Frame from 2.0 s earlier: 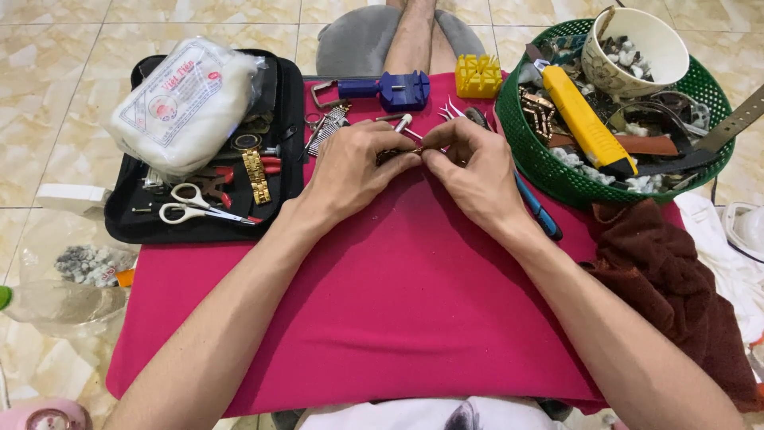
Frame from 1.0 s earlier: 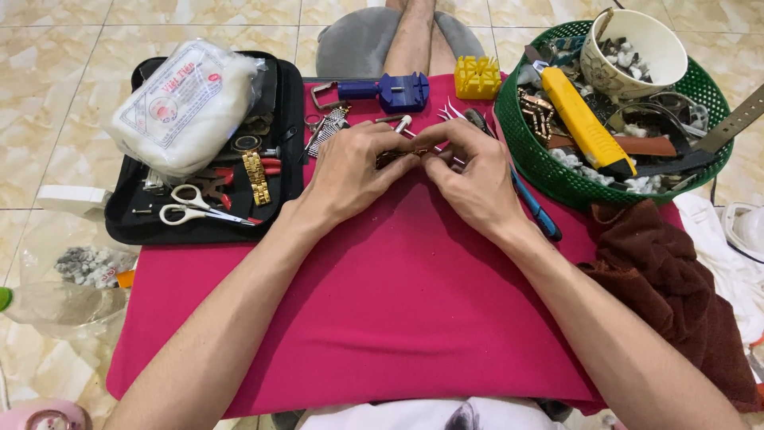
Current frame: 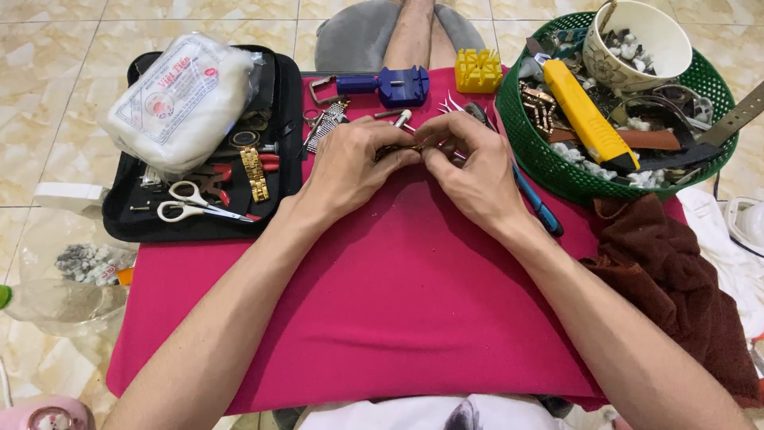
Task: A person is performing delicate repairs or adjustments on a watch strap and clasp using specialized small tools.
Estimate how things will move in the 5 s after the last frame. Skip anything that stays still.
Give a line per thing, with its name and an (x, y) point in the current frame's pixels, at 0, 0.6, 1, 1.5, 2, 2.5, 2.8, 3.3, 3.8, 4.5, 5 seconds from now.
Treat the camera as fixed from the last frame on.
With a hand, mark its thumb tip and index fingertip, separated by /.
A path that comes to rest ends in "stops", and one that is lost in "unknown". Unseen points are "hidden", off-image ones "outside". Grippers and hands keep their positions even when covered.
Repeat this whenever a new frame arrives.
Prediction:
rose-gold metal watch strap: (413, 147) (413, 145) (413, 146) (414, 146) (415, 147) (415, 146) (412, 146) (416, 141) (415, 143) (389, 153) (383, 151)
small white-tipped watchmaker's hammer: (413, 129) (413, 129) (413, 129) (413, 129) (413, 129) (413, 129) (413, 129) (413, 129) (413, 129) (424, 138) (433, 130)
left hand: (418, 150)/(418, 146) (418, 151)/(418, 144) (420, 153)/(419, 145) (418, 150)/(418, 144) (417, 152)/(418, 146) (415, 151)/(419, 142) (418, 153)/(422, 136) (415, 147)/(422, 129) (414, 147)/(417, 139) (403, 160)/(402, 145) (391, 160)/(383, 152)
right hand: (431, 148)/(415, 129) (427, 149)/(414, 128) (429, 150)/(413, 131) (427, 151)/(415, 132) (429, 151)/(416, 132) (432, 154)/(419, 132) (432, 152)/(423, 129) (431, 150)/(432, 129) (432, 151)/(433, 128) (436, 144)/(435, 137) (449, 140)/(448, 136)

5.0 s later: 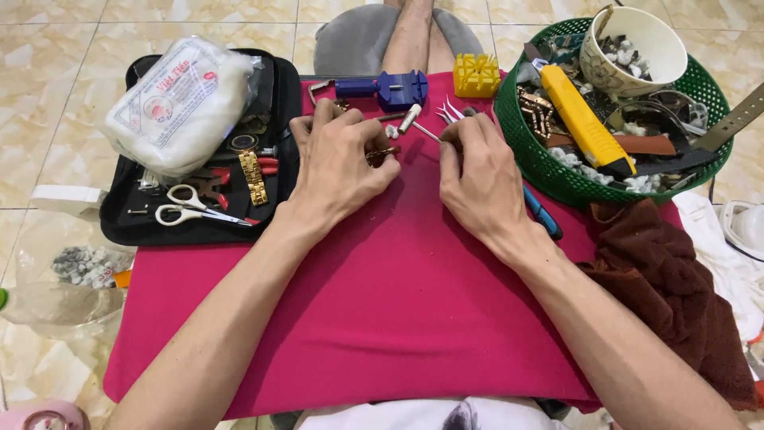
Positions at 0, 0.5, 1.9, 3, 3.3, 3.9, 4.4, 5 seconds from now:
left hand: (389, 163)/(381, 155) (396, 152)/(392, 152) (397, 154)/(391, 154) (398, 154)/(391, 155) (398, 155)/(391, 155) (392, 151)/(397, 144) (393, 152)/(394, 147) (394, 155)/(394, 149)

